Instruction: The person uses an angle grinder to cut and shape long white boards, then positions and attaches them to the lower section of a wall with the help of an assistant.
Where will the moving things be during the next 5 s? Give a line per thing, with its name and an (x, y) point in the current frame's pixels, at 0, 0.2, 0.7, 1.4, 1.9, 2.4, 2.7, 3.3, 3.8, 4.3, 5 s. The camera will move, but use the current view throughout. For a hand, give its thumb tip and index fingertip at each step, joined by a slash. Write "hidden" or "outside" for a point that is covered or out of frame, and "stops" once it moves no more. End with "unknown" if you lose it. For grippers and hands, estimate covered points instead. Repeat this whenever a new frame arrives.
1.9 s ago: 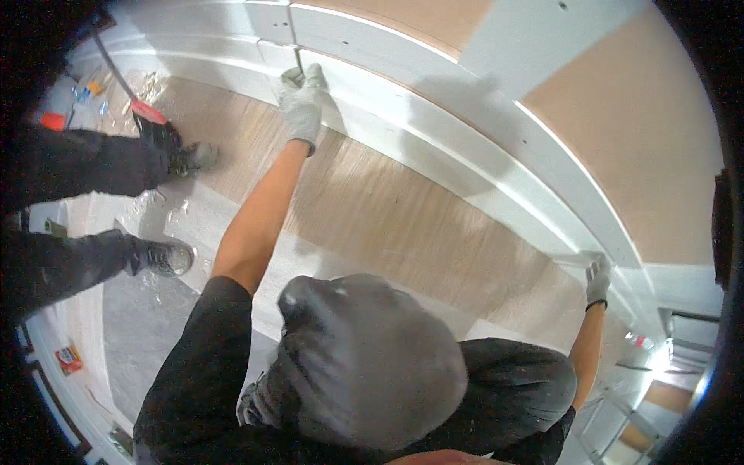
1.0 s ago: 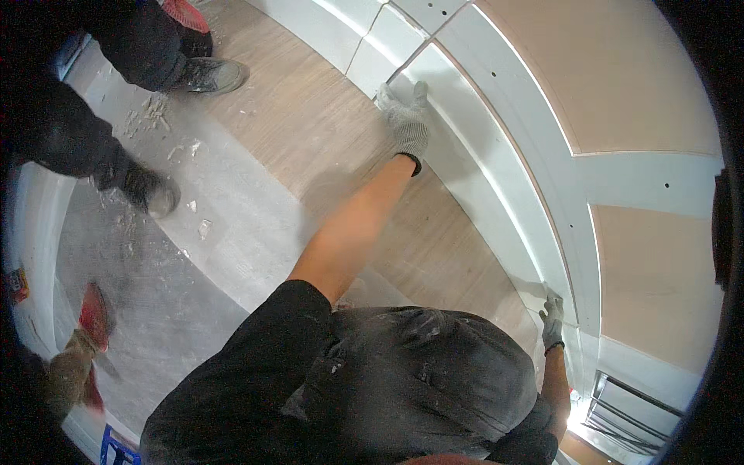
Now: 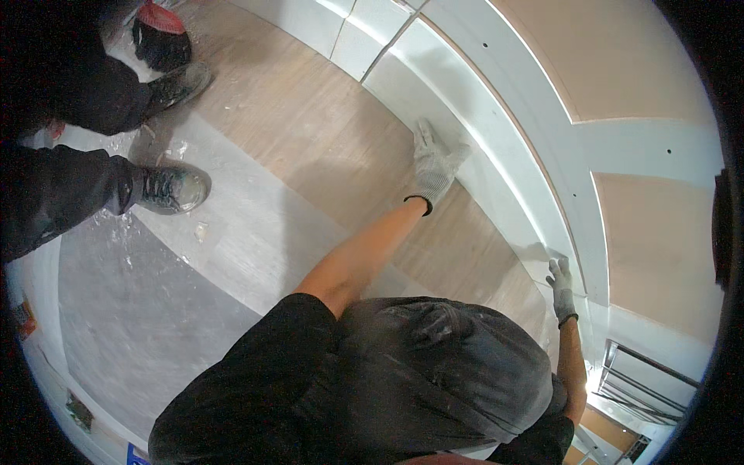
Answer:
long white baseboard: (494, 169) (487, 156) (491, 166) (481, 156) (499, 156) (495, 155) (490, 156) (490, 159) (479, 150) (478, 150) (497, 174)
left hand: (461, 142)/(417, 118) (466, 166)/(436, 123) (499, 138)/(491, 87) (444, 113)/(444, 73) (388, 69)/(385, 43) (380, 70)/(379, 41) (375, 72)/(374, 44) (388, 88)/(390, 61) (406, 151)/(411, 123) (415, 216)/(434, 202) (304, 39)/(317, 50)
right hand: (552, 257)/(560, 250) (551, 257)/(563, 249) (549, 259)/(562, 249) (545, 263)/(562, 248) (542, 264)/(562, 250) (541, 261)/(560, 247) (542, 263)/(560, 248) (543, 264)/(563, 247) (544, 262)/(562, 248) (544, 262)/(561, 247) (536, 240)/(546, 243)

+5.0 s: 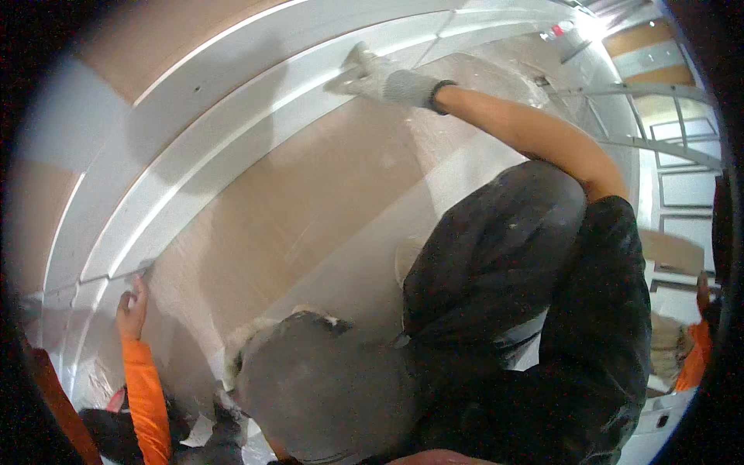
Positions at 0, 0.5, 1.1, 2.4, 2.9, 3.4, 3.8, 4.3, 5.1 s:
long white baseboard: (238, 137) (251, 120) (252, 120) (253, 114) (255, 120) (266, 109) (271, 109) (267, 112) (262, 124)
wood-grain floor plank: (672, 251) (672, 251) (672, 251) (332, 177) (328, 162) (311, 162) (306, 173) (305, 173) (286, 171)
left hand: (127, 290)/(136, 274) (172, 254)/(162, 235) (242, 157)/(249, 122) (230, 166)/(239, 131) (234, 162)/(237, 128) (223, 160)/(228, 124) (195, 162)/(175, 144) (199, 159)/(175, 149) (208, 153)/(194, 141)
right hand: (336, 90)/(359, 62) (333, 95)/(354, 63) (408, 108)/(411, 83) (380, 162)/(382, 144) (371, 66)/(348, 53) (373, 44)/(357, 41) (358, 81)/(344, 67) (359, 195)/(330, 187) (363, 146)/(334, 140)

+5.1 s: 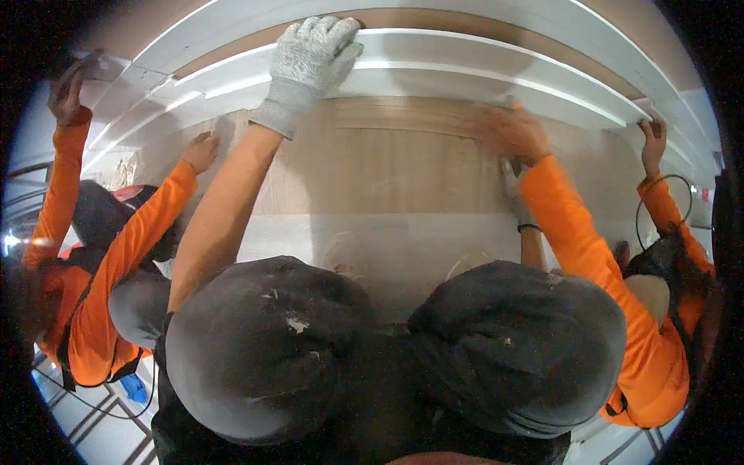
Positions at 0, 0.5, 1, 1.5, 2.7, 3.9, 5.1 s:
long white baseboard: (418, 64) (400, 55) (400, 55) (400, 55) (400, 55) (400, 55) (419, 57)
wood-grain floor plank: (418, 114) (405, 112) (411, 112) (412, 112) (445, 121) stops
left hand: (361, 47)/(354, 29) (315, 130)/(286, 106) (351, 142)/(319, 107) (349, 144)/(317, 108) (342, 140)/(318, 106) (340, 140)/(317, 105) (328, 56)/(273, 27)
right hand: (492, 146)/(472, 123) (558, 106)/(539, 86) (551, 113)/(529, 101) (523, 165)/(525, 146) (527, 135)/(554, 127) (532, 153)/(556, 145) (532, 151)/(557, 142)

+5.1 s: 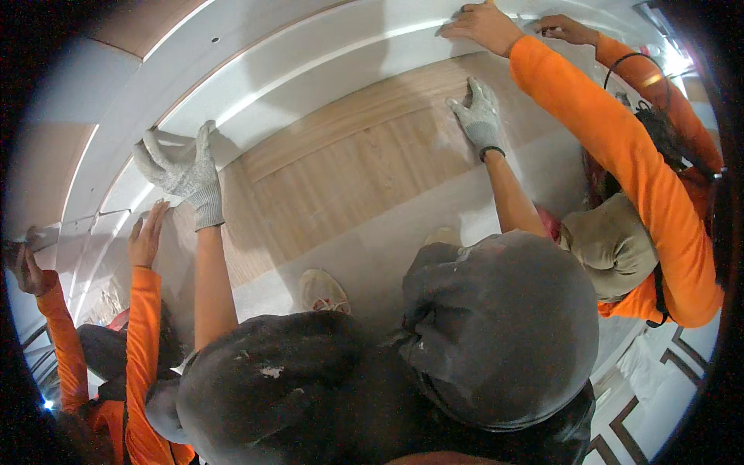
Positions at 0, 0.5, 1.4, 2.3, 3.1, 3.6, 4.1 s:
long white baseboard: (296, 74) (310, 64) (294, 73) (299, 72) (325, 67) (279, 88) (279, 79)
wood-grain floor plank: (349, 116) (350, 110) (344, 115) (350, 111) (353, 116) (319, 133) (323, 126)
left hand: (208, 126)/(150, 130) (208, 133)/(151, 130) (208, 130)/(149, 131) (222, 145)/(170, 135) (250, 152)/(201, 138) (241, 159)/(200, 144) (241, 182)/(210, 160)
right hand: (451, 101)/(472, 80) (458, 104)/(481, 88) (452, 110)/(475, 92) (451, 114)/(469, 93) (434, 89)/(453, 64) (421, 104)/(432, 74) (424, 121)/(431, 90)

